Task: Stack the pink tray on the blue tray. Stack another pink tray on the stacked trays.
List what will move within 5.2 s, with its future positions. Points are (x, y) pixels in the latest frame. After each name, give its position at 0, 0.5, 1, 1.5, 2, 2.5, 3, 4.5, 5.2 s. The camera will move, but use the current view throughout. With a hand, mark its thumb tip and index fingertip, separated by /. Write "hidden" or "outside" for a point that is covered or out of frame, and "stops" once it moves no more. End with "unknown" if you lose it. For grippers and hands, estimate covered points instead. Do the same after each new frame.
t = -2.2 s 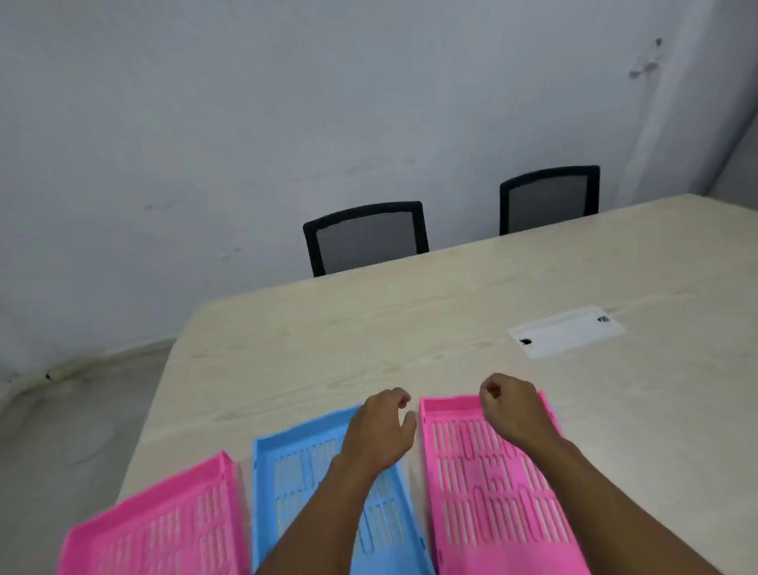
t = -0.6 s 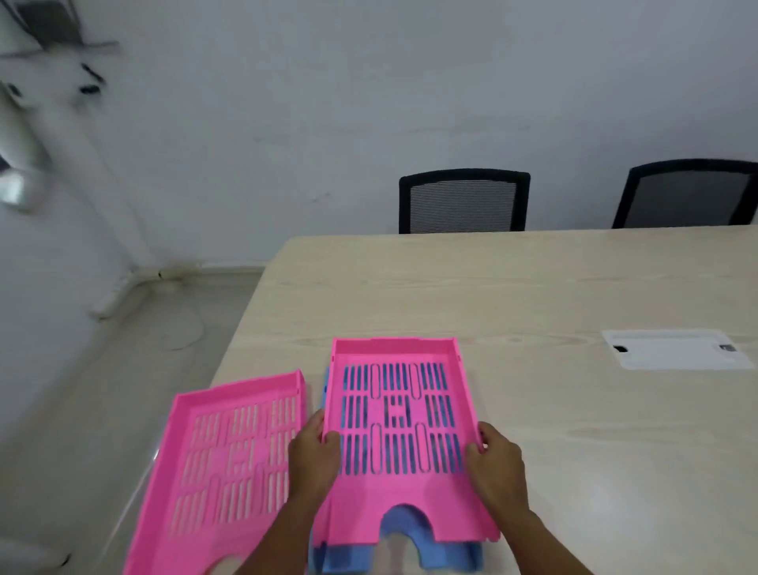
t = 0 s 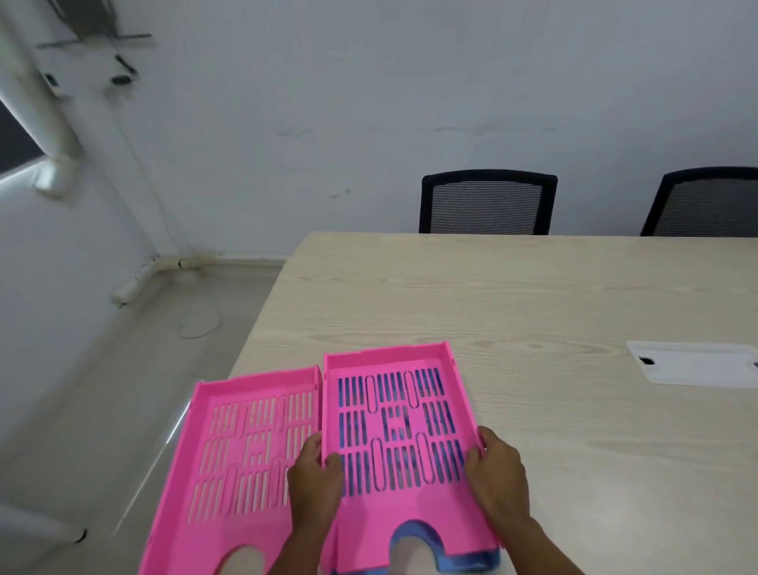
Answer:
pink slotted plastic tray: (397, 424) (429, 422) (393, 422) (393, 424) (442, 411) (457, 406) (463, 411) stops
blue slotted plastic tray: (397, 443) (397, 443) (397, 443) (397, 443) (441, 427) (454, 422) (460, 425) stops
pink slotted plastic tray: (257, 449) (257, 449) (257, 449) (257, 449) (257, 449) (257, 449) (257, 449) (253, 452) (330, 369)
left hand: (329, 461)/(326, 436) (366, 451)/(362, 429) (327, 460)/(318, 434) (329, 462)/(326, 443) (378, 437)/(383, 438) (388, 424)/(403, 430) (393, 430)/(408, 439) (183, 516)/(161, 501) (249, 418)/(257, 387)
right hand: (477, 452)/(468, 450) (513, 454)/(505, 454) (479, 447)/(468, 446) (476, 444)/(463, 440) (526, 449)/(516, 457) (543, 452)/(529, 455) (548, 459)/(532, 459) (311, 488)/(314, 475) (406, 398)/(399, 380)

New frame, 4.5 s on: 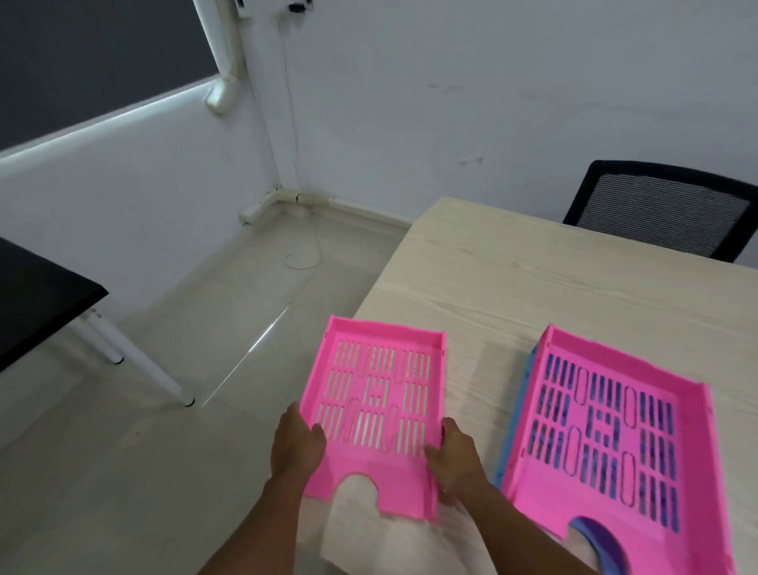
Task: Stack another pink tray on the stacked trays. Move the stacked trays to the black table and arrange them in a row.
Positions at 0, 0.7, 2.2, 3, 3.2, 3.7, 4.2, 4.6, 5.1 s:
pink slotted plastic tray: (604, 429) (604, 429) (604, 429) (569, 427) (511, 419) (271, 421) (0, 464) outside outside
blue slotted plastic tray: (595, 441) (595, 441) (595, 441) (561, 435) (506, 427) (277, 428) (21, 468) outside outside
pink slotted plastic tray: (375, 394) (481, 343) (637, 421) (590, 423) (527, 416) (257, 423) outside outside outside
left hand: (316, 427)/(297, 407) (401, 365)/(412, 338) (556, 404)/(547, 393) (525, 448)/(521, 428) (465, 461)/(461, 436) (185, 515)/(197, 491) outside outside outside
right hand: (431, 447)/(432, 436) (566, 399)/(558, 378) outside/(746, 497) (703, 487)/(656, 479) (632, 461)/(598, 461) (342, 426)/(330, 428) (41, 431)/(51, 443) outside outside

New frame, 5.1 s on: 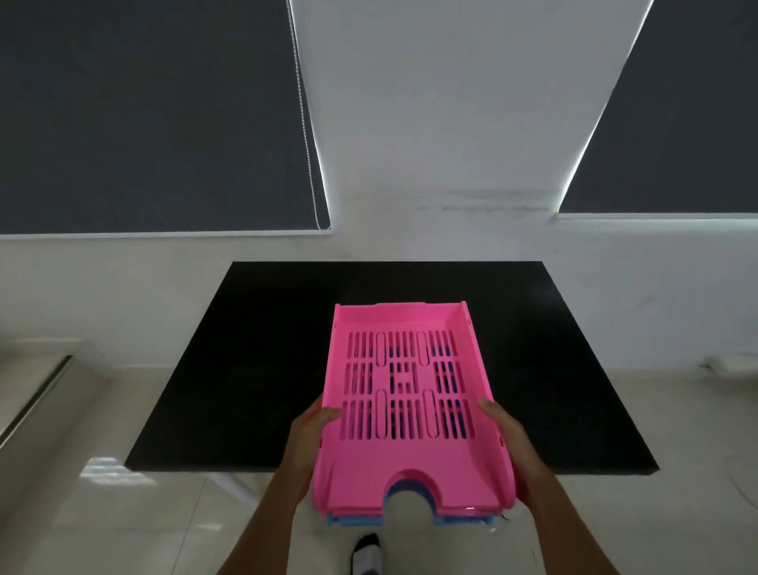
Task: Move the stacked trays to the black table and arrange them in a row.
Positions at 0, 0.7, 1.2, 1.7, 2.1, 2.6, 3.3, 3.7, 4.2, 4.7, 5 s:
pink slotted plastic tray: (404, 387) (392, 314) (391, 322) (391, 322) (391, 322) (391, 322) (391, 322) (390, 320) (311, 317) (279, 342) (281, 345)
blue slotted plastic tray: (404, 395) (392, 322) (390, 332) stops
pink slotted plastic tray: (404, 379) (392, 307) (424, 272) (522, 292) (511, 325) stops
left hand: (340, 417)/(348, 401) (343, 319)/(350, 307) (375, 280)/(386, 265) (488, 300)/(493, 277) (496, 319)/(468, 309) (488, 311)/(464, 296) (372, 301)/(366, 285) (339, 325)/(346, 327) (244, 329)/(255, 324) (207, 358)/(218, 355) (209, 351)/(219, 349)
right hand: (477, 405)/(460, 402) (444, 313)/(445, 292) (483, 277)/(480, 254) (596, 296)/(581, 282) (580, 321)/(568, 307) (580, 323)/(575, 323) (443, 312)/(448, 301) (443, 328)/(442, 315) (354, 319)/(347, 318) (310, 333)/(307, 322) (313, 341)/(303, 327)

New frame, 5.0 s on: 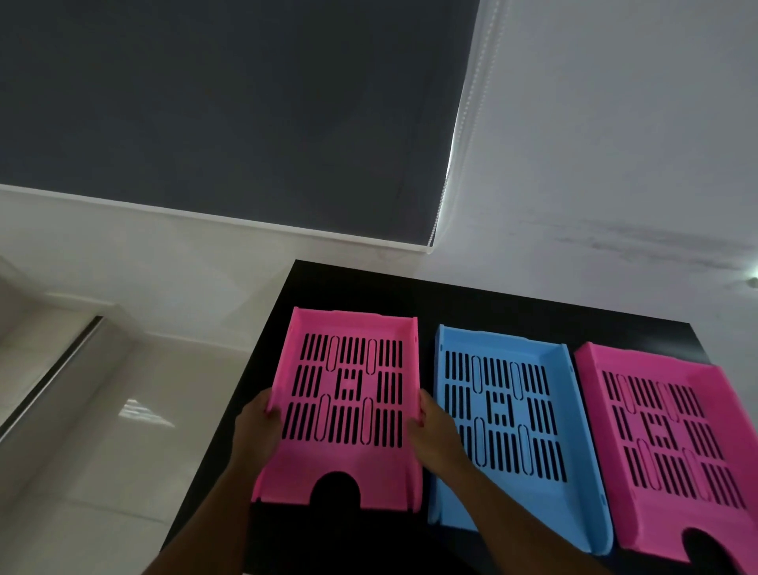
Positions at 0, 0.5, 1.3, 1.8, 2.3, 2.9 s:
pink slotted plastic tray: (348, 385) (351, 387) (351, 387) (351, 387) (355, 389) (365, 365)
blue slotted plastic tray: (500, 410) (500, 410) (500, 410) (507, 408) (507, 408) (511, 382)
pink slotted plastic tray: (659, 432) (659, 432) (659, 432) (645, 432) (643, 431) (642, 410)
left hand: (273, 411)/(284, 406) (315, 392)/(298, 364) (447, 431)/(429, 393) (449, 432)/(436, 400) (447, 429)/(436, 399) (456, 397)/(447, 373)
right hand: (411, 421)/(399, 397) (459, 407)/(452, 395) (583, 447)/(606, 438) (592, 450)/(595, 457) (593, 449)/(599, 463) (593, 421)/(597, 431)

